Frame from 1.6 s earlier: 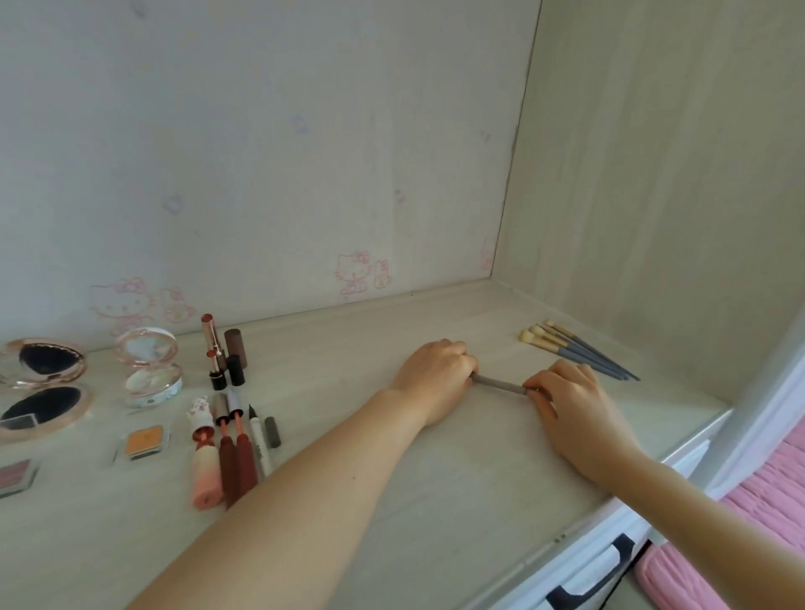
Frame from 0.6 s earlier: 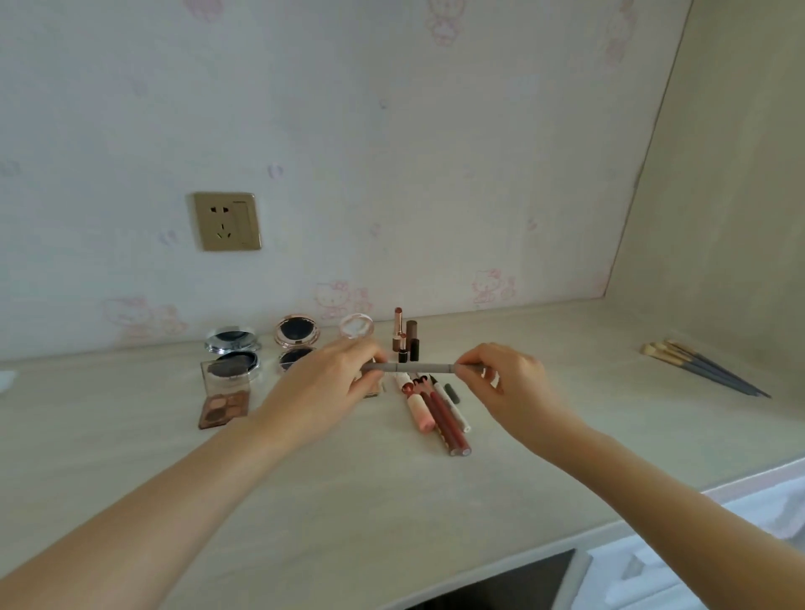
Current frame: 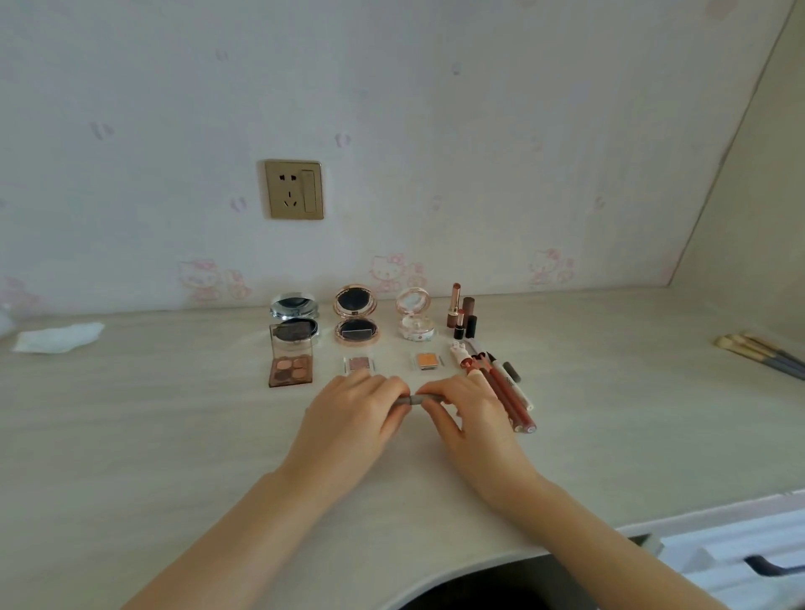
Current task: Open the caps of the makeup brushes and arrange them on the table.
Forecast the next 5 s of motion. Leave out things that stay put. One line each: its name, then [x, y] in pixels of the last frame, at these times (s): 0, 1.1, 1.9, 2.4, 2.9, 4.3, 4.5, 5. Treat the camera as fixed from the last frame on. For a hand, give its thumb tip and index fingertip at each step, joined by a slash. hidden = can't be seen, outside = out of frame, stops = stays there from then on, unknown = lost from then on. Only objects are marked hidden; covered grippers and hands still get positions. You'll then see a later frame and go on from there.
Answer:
gray makeup pencil: [400, 401] [360, 409] [397, 384] [515, 377] [527, 403] [541, 390] [529, 386] [522, 384]
small gray pencil cap: [430, 399] [423, 402] [473, 367] [563, 358] hidden hidden hidden hidden
left hand: [408, 410]/[402, 405] [392, 401]/[383, 409] [419, 380]/[399, 393] [536, 366]/[530, 353] [557, 369]/[549, 360] [575, 412]/[565, 395] [574, 411]/[552, 393] [569, 408]/[548, 388]
right hand: [423, 397]/[414, 394] [430, 407]/[424, 393] [475, 373]/[474, 362] [566, 359]/[562, 350] [566, 373]/[561, 362] [556, 377]/[537, 376] [543, 379]/[532, 371] [544, 385]/[529, 374]

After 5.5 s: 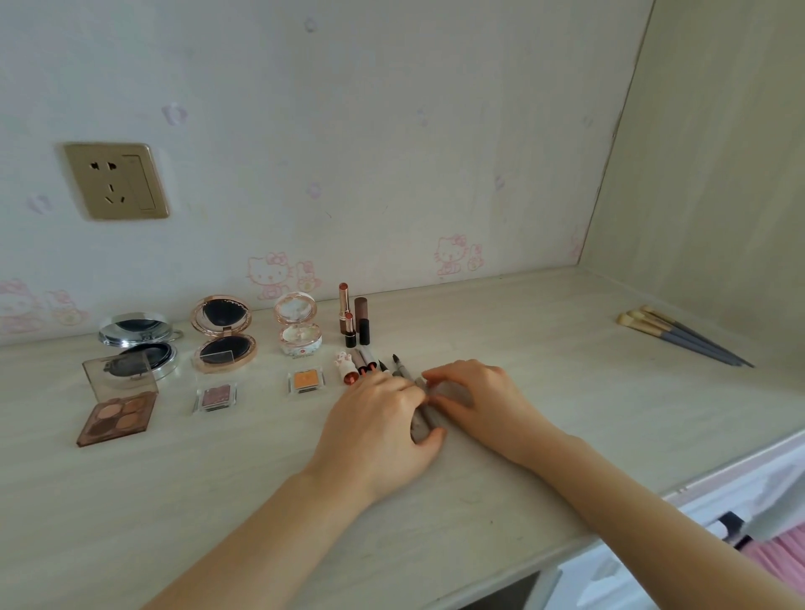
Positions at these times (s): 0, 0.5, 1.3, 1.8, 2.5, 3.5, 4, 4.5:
bunch of thick blue-handled makeup brushes: [674, 340] [674, 340] [692, 332] [669, 337] [684, 324] [636, 325] [615, 314] [604, 297]
bunch of thin blue-handled makeup brushes: [693, 335] [693, 335] [699, 333] [694, 333] [719, 322] [706, 329] [685, 330] [697, 321]
left hand: [447, 420]/[431, 404] [494, 377]/[499, 362] [669, 349]/[661, 327] [679, 339]/[650, 336] [626, 308]/[619, 314] [631, 313]/[620, 316] [593, 310]/[599, 312] [588, 303]/[591, 305]
right hand: [433, 394]/[422, 377] [548, 389]/[531, 364] [720, 334]/[714, 327] [698, 330]/[691, 325] [712, 325]/[714, 334] [701, 326]/[711, 333] [689, 335]/[692, 339] [687, 336]/[694, 355]

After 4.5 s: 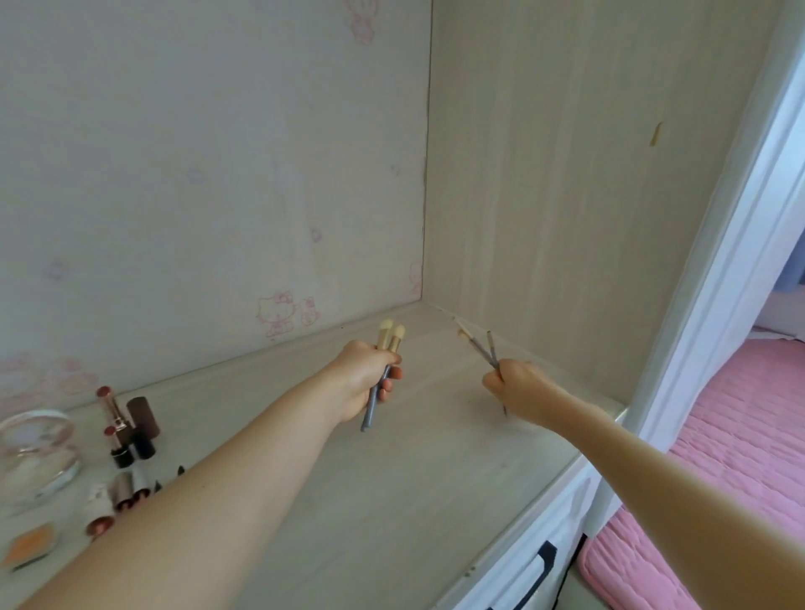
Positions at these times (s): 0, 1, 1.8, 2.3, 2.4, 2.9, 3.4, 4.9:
bunch of thin blue-handled makeup brushes: [494, 362] outside outside outside outside hidden outside outside
left hand: [395, 362]/[399, 364] outside outside outside outside outside outside outside
right hand: [492, 376]/[500, 393] [23, 607]/outside outside outside outside outside outside outside

